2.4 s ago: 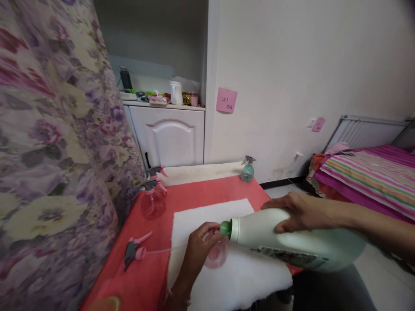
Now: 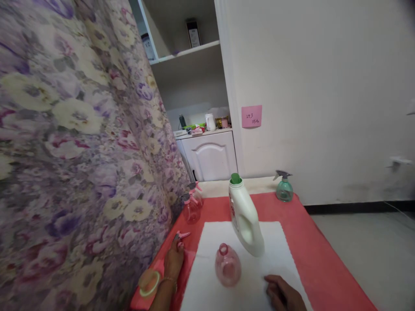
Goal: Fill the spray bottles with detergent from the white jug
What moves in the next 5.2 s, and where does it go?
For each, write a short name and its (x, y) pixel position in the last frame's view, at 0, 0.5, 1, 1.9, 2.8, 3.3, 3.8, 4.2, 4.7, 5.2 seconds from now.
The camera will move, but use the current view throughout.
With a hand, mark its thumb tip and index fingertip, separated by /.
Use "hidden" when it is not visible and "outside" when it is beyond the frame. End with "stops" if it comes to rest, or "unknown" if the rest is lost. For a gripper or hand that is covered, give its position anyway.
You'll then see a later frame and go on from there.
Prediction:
clear pink bottle: (228, 265) (228, 265) (228, 265) (228, 265) (230, 266) (232, 269) (262, 285) (267, 285) stops
gray and pink spray head: (180, 239) (183, 248) (174, 256) (210, 227) (222, 239) (217, 239) (246, 244) (253, 244) (254, 245) (248, 243)
left hand: (181, 243)/(182, 241) (186, 253)/(183, 253) (182, 270)/(179, 264) (212, 231)/(204, 224) (227, 249)/(222, 240) (223, 249)/(221, 241) (248, 256)/(247, 246) (256, 256)/(252, 248) (258, 256)/(253, 251) (251, 254)/(245, 244)

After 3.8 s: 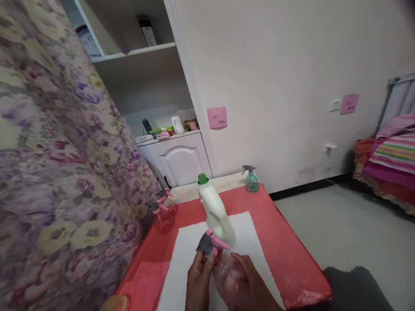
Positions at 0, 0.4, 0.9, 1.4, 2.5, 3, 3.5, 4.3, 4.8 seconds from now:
clear pink bottle: (230, 276) (234, 276) (235, 275) (234, 276) (235, 274) (236, 277) (243, 281) (240, 274) (243, 278)
left hand: (213, 253)/(214, 244) (219, 252)/(218, 245) (220, 251)/(218, 248) (213, 251)/(211, 243) (219, 250)/(217, 245) (220, 252)/(219, 245) (222, 253)/(224, 242) (215, 253)/(215, 246) (221, 255)/(223, 243)
right hand: (230, 304)/(230, 256) (239, 303)/(239, 254) (238, 299)/(242, 257) (242, 305)/(241, 257) (238, 301)/(241, 257) (238, 304)/(242, 258) (253, 271)/(239, 271) (250, 286)/(236, 263) (255, 253)/(232, 280)

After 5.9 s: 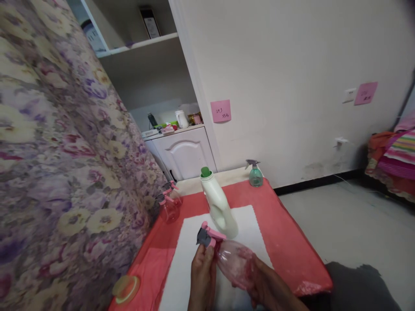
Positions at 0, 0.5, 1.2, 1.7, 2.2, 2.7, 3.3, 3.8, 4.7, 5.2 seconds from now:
clear pink bottle: (235, 264) (239, 269) (237, 265) (239, 267) (242, 267) (243, 265) (242, 269) (240, 273) (236, 275) (236, 276)
gray and pink spray head: (207, 236) (210, 237) (210, 238) (214, 240) (219, 242) (221, 240) (223, 238) (222, 239) (213, 239) (217, 239)
left hand: (211, 244)/(208, 228) (215, 245)/(215, 230) (216, 246)/(215, 233) (220, 248)/(223, 241) (225, 249)/(225, 241) (228, 250)/(227, 254) (229, 249)/(227, 241) (226, 249)/(227, 239) (221, 250)/(224, 240) (224, 251)/(225, 240)
right hand: (252, 253)/(238, 265) (252, 248)/(231, 269) (252, 248)/(234, 266) (252, 247)/(232, 270) (254, 245)/(234, 269) (251, 250)/(236, 261) (249, 246)/(231, 264) (249, 250)/(228, 272) (242, 304)/(233, 262) (232, 293)/(233, 254)

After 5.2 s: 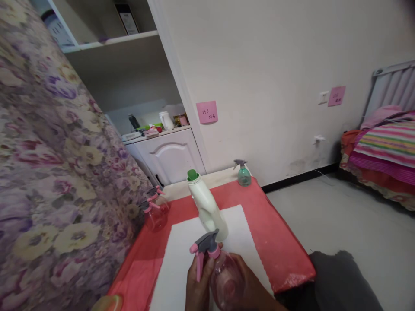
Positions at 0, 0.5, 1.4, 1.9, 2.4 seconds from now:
clear pink bottle: (226, 281) (227, 279) (251, 193) (248, 189) (246, 186)
gray and pink spray head: (206, 245) (213, 244) (249, 175) (247, 174) (245, 173)
right hand: (223, 300)/(223, 258) (223, 285)/(227, 256) (246, 197)/(255, 186) unknown

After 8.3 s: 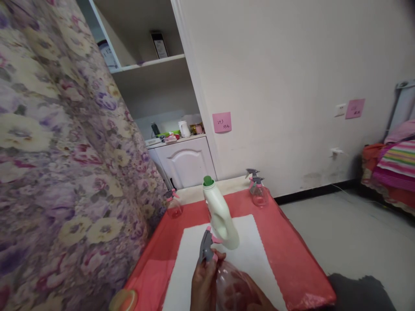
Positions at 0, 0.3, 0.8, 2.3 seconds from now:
right hand: outside/(232, 275) outside/(232, 273) (250, 287)/(231, 277) (245, 296)/(234, 273)

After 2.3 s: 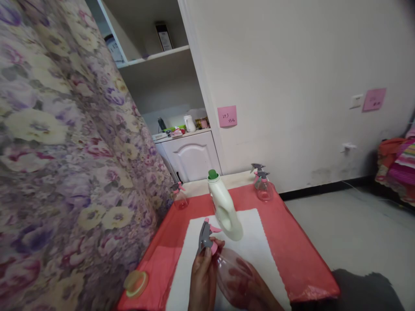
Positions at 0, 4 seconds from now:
white detergent jug: (224, 207) (208, 209)
clear pink bottle: (235, 276) (214, 249)
gray and pink spray head: (207, 237) (164, 235)
left hand: (209, 247)/(214, 240) (214, 262)/(210, 234)
right hand: (246, 283)/(236, 262) (224, 217)/(229, 213)

